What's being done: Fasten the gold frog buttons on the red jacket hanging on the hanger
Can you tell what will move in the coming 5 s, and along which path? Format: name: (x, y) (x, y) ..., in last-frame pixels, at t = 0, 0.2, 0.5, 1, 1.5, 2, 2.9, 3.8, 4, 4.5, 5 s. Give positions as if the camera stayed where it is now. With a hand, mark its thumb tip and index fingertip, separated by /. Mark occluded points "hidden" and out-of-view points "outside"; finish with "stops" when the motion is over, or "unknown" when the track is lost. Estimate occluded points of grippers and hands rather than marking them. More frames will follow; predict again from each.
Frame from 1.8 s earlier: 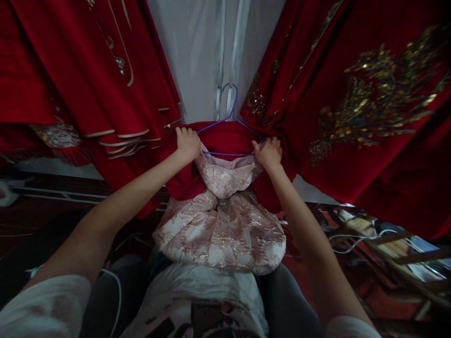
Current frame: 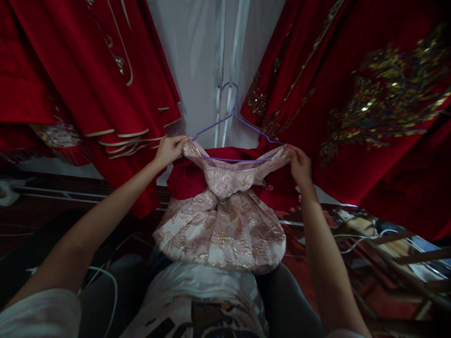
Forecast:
left hand: (187, 140)/(189, 139) (182, 150)/(184, 150) (196, 170)/(200, 171) (224, 172)/(224, 174) (227, 173)/(227, 174) (223, 174)/(224, 174) (227, 172)/(229, 173) (170, 147)/(172, 148) (173, 143)/(175, 144) (174, 146)/(177, 148) (177, 140)/(179, 141)
right hand: (292, 151)/(286, 146) (290, 167)/(285, 163) (280, 172)/(274, 167) (293, 163)/(290, 158) (293, 164)/(292, 161) (298, 166)/(298, 162) (279, 142)/(277, 137) (267, 136)/(267, 138) stops

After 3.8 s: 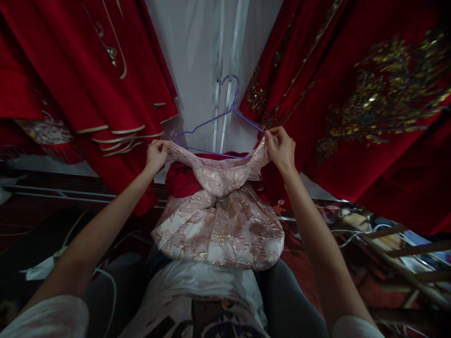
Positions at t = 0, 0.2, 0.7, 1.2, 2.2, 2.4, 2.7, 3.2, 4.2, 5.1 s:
red jacket with gold frog buttons: (228, 157) (228, 157) (228, 157) (228, 157) (228, 157) (228, 157) (228, 157) (228, 157) (217, 162) (221, 154)
left hand: (167, 144)/(169, 144) (170, 139)/(173, 140) (171, 143)/(174, 144) (174, 137)/(176, 138) (174, 152)/(175, 150) (169, 153)/(169, 151) (171, 147)/(169, 145) (195, 131)/(196, 131) (192, 125)/(190, 126) (211, 137)/(209, 138)
right hand: (268, 132)/(267, 134) (267, 132)/(267, 134) (267, 133)/(267, 135) (267, 133)/(267, 137) (268, 133)/(268, 136) (267, 134)/(268, 136) (267, 133)/(268, 136) (268, 133)/(269, 135) (265, 135)/(268, 139) (238, 145)/(240, 148)

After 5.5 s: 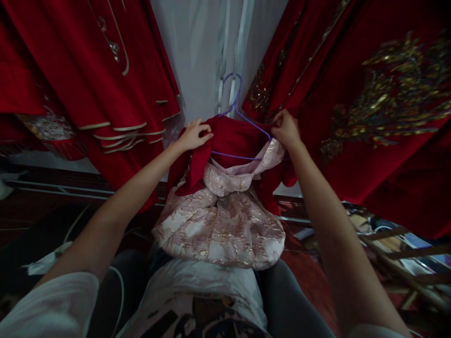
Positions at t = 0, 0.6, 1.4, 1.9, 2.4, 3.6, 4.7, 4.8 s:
red jacket with gold frog buttons: (229, 150) (230, 149) (226, 158) stops
left hand: (211, 135)/(209, 135) (212, 138)/(209, 138) (215, 140)/(213, 140) (225, 160)/(221, 160) (217, 152)/(210, 148) (212, 161)/(213, 154) (222, 155)/(219, 154) (224, 158)/(220, 155)
right hand: (269, 128)/(270, 120) (293, 127)/(294, 124) (225, 145)/(225, 143) (228, 149)/(229, 146) (222, 159)/(225, 153) (224, 155)/(226, 153) stops

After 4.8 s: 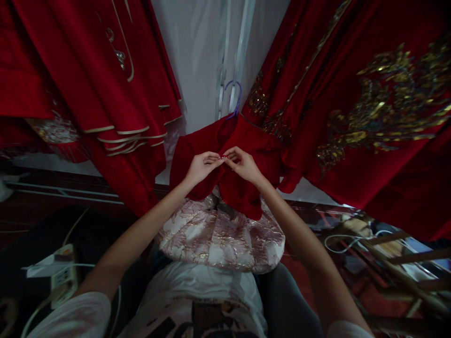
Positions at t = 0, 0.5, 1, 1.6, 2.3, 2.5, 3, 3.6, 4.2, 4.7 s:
left hand: (224, 162)/(220, 158) (224, 163)/(220, 159) (223, 162)/(221, 159) (225, 167)/(223, 161) (219, 186)/(222, 167) (214, 179)/(221, 171) (210, 172)/(212, 176) (219, 168)/(217, 171) (221, 170)/(215, 175) (213, 183)/(213, 185)
right hand: (225, 159)/(225, 156) (222, 162)/(224, 156) (223, 161)/(226, 157) (223, 161)/(226, 156) (222, 176)/(224, 170) (228, 173)/(229, 168) (225, 173)/(228, 162) (234, 171)/(237, 168) (245, 174)/(241, 164) (240, 183)/(239, 173)

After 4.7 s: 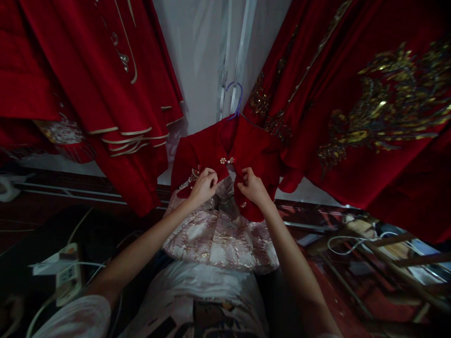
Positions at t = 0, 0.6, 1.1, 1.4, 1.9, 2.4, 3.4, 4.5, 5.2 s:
left hand: (215, 183)/(214, 185) (209, 181)/(206, 178) (211, 183)/(206, 190) (210, 175)/(211, 174) (207, 172)/(211, 168) (217, 171)/(219, 171) (198, 173)/(195, 169) (202, 172)/(201, 169) (201, 172)/(201, 169)
right hand: (241, 184)/(241, 173) (236, 178)/(244, 179) (230, 191)/(233, 183) (231, 190)/(228, 177) (240, 177)/(239, 178) (233, 188)/(234, 179) (223, 182)/(225, 174) (204, 170)/(208, 168) (204, 170)/(208, 168)

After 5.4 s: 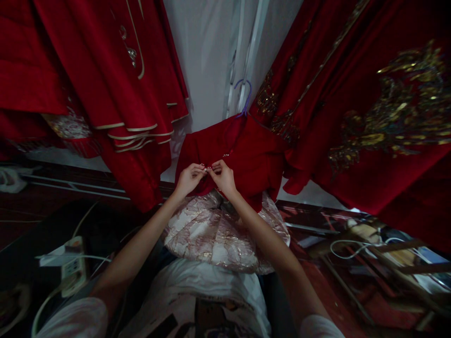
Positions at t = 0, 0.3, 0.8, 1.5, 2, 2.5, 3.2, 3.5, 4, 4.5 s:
left hand: (206, 173)/(204, 170) (210, 195)/(207, 185) (196, 190)/(201, 189) (204, 192)/(204, 192) (207, 195)/(207, 191) (209, 192)/(207, 195) (205, 191)/(206, 190) stops
right hand: (209, 169)/(212, 167) (222, 190)/(222, 187) (222, 201)/(225, 194) (216, 197)/(219, 193) (209, 198)/(213, 195) (213, 192)/(216, 192) (211, 195)/(208, 188) stops

